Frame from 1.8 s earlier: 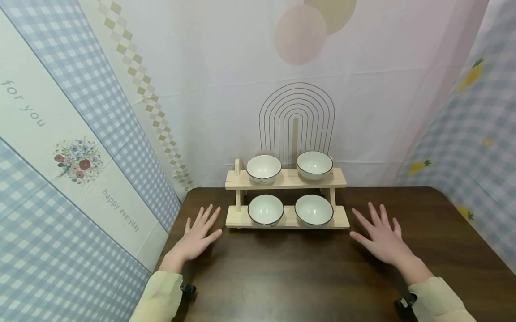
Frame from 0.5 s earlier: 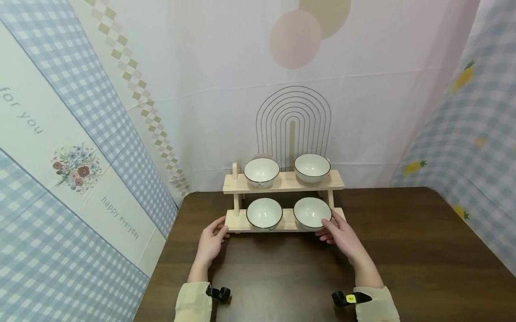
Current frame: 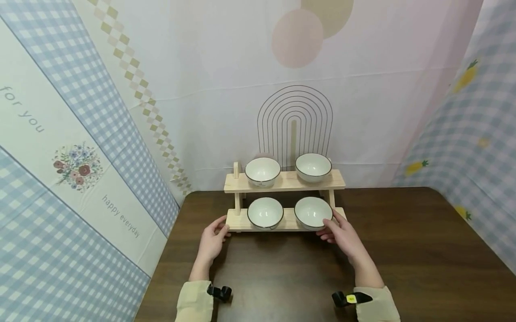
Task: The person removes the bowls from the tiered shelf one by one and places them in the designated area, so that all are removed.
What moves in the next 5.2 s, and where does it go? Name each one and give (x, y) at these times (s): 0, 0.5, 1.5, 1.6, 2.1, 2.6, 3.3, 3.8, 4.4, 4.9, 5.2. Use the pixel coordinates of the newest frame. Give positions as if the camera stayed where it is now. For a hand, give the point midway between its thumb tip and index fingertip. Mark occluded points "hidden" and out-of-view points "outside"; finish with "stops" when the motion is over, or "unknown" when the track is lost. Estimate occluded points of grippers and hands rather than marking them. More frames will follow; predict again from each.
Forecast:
white bowl with dark rim: (313, 214) (313, 213) (312, 220) (313, 222) (308, 236) (302, 248) (279, 257) (257, 256) (242, 254) stops
right hand: (329, 213) (329, 214) (329, 220) (329, 221) (325, 230) (316, 239) (293, 247) (272, 248) (257, 249) stops

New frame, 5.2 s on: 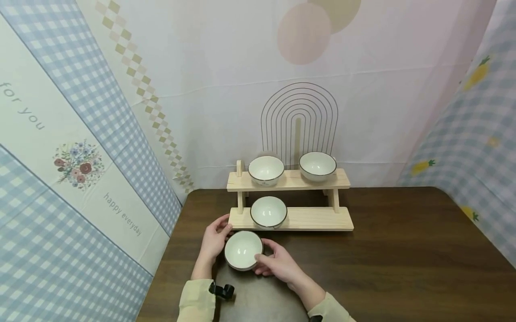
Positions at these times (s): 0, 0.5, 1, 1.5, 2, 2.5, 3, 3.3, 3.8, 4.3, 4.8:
right hand: (259, 247) (259, 247) (259, 247) (259, 247) (260, 247) (262, 245) (273, 244) (283, 237) (291, 230) (289, 221) (284, 216)

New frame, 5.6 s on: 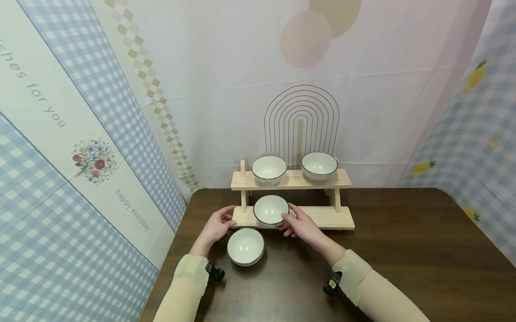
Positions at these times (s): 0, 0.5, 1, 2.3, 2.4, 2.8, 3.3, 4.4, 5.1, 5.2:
white bowl with dark rim: (271, 211) (271, 210) (271, 211) (274, 212) (274, 212) (276, 214) (278, 219) (282, 231) (288, 249) (287, 250)
right hand: (286, 208) (287, 208) (286, 208) (289, 212) (290, 213) (291, 214) (293, 218) (298, 229) (303, 242) (303, 243)

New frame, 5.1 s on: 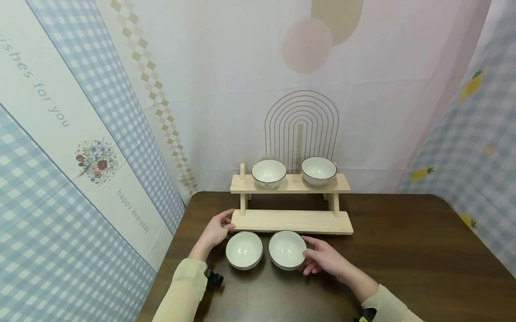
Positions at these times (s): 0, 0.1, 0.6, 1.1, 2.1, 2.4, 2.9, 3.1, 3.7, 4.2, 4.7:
left hand: (236, 217) (236, 217) (237, 217) (237, 216) (235, 219) (231, 217) (221, 209) (225, 203) (230, 182) (233, 179) (237, 180)
right hand: (303, 244) (303, 245) (301, 246) (300, 245) (304, 248) (310, 246) (328, 228) (331, 221) (345, 188) (340, 179) (339, 172)

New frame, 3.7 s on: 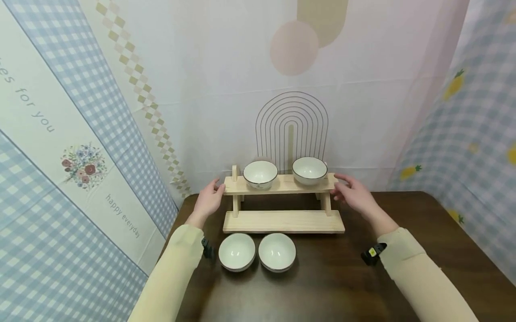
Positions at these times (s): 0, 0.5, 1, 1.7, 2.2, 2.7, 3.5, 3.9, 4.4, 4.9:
white bowl with dark rim: (310, 171) (310, 171) (310, 171) (309, 166) (310, 168) (313, 171) (323, 191) (322, 213) (326, 234) (327, 244)
right hand: (336, 178) (331, 170) (329, 163) (325, 163) (324, 166) (328, 172) (338, 192) (337, 211) (342, 231) (343, 239)

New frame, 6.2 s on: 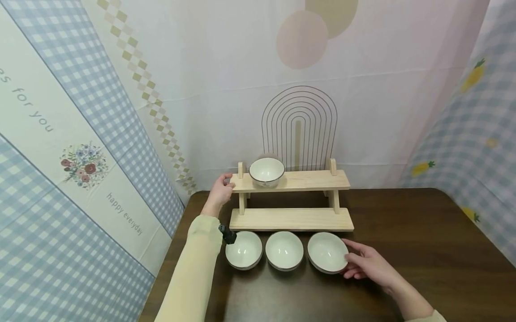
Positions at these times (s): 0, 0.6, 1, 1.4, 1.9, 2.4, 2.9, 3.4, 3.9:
right hand: (345, 247) (344, 252) (344, 252) (346, 253) (350, 248) (353, 220) (316, 196) (294, 174) (285, 165)

